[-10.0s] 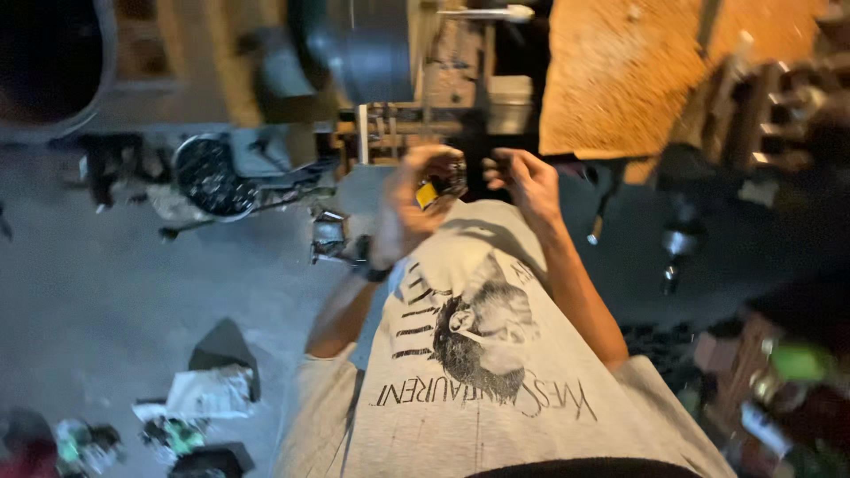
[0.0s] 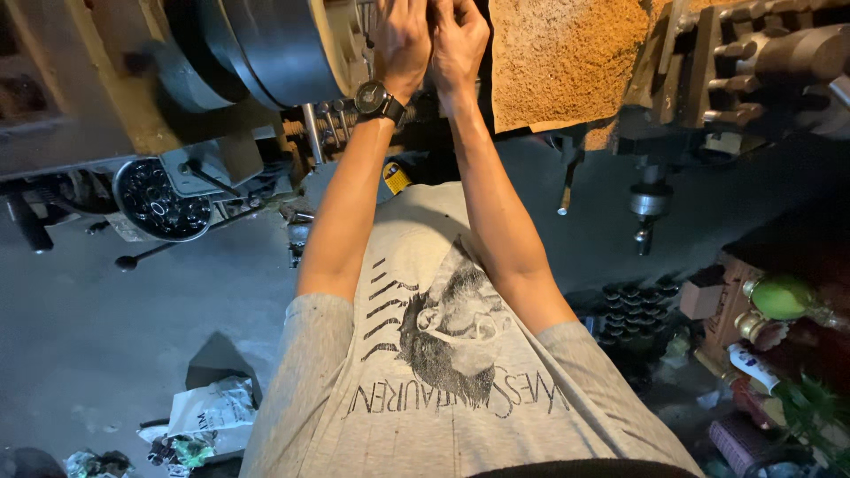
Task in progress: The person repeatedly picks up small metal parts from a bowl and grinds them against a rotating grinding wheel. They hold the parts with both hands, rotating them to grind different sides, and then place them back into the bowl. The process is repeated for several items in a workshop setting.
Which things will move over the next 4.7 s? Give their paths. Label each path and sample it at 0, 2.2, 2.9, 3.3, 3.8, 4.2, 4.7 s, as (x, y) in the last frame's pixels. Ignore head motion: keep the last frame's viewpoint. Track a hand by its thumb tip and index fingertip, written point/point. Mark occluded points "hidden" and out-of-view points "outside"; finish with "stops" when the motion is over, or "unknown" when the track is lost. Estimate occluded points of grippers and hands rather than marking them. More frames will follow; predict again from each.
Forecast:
small shiny metal ring part: hidden hidden hidden hidden (438, 14) (491, 114) (472, 129)
right hand: outside outside outside outside outside (485, 126)/(504, 100) (465, 147)/(484, 116)

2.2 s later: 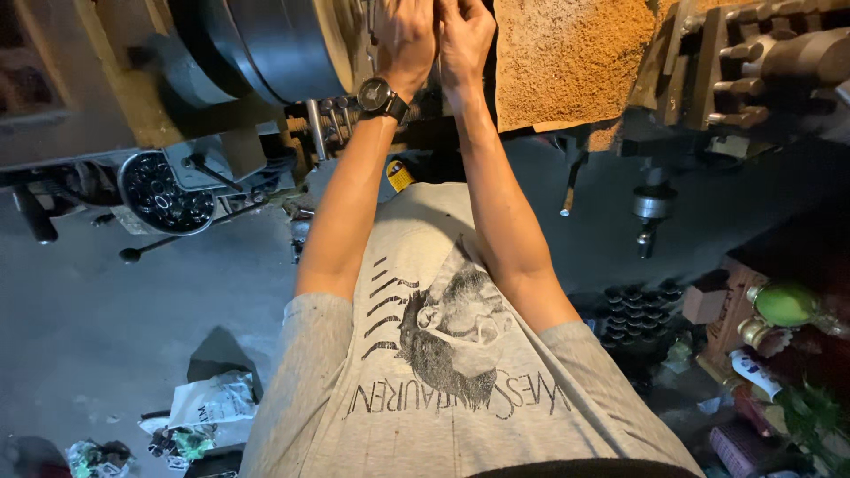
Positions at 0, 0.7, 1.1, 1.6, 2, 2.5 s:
small shiny metal ring part: hidden hidden hidden (442, 15) (492, 115) (474, 130)
right hand: outside outside outside outside (486, 127)/(506, 102) (466, 148)/(485, 117)

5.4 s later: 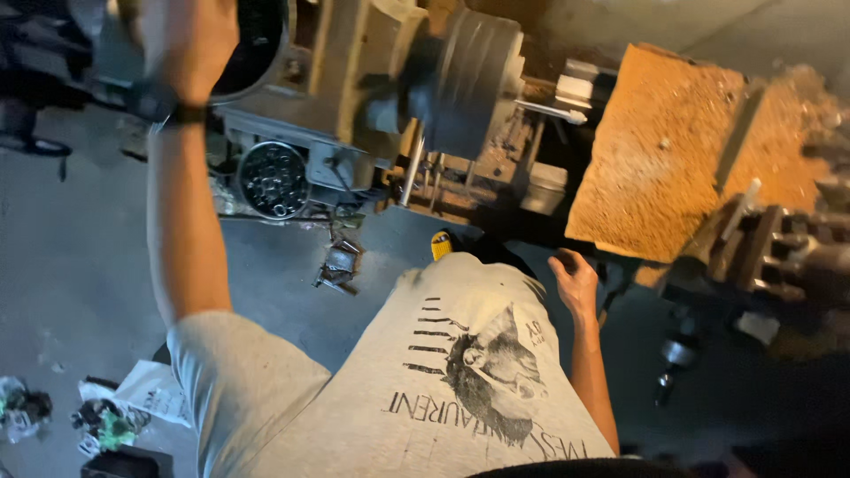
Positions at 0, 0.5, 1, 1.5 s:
small shiny metal ring part: hidden (560, 220) (563, 208) (580, 116)
right hand: (553, 264)/(558, 257) (565, 236)/(572, 224) (566, 220)/(566, 205) (578, 119)/(580, 109)

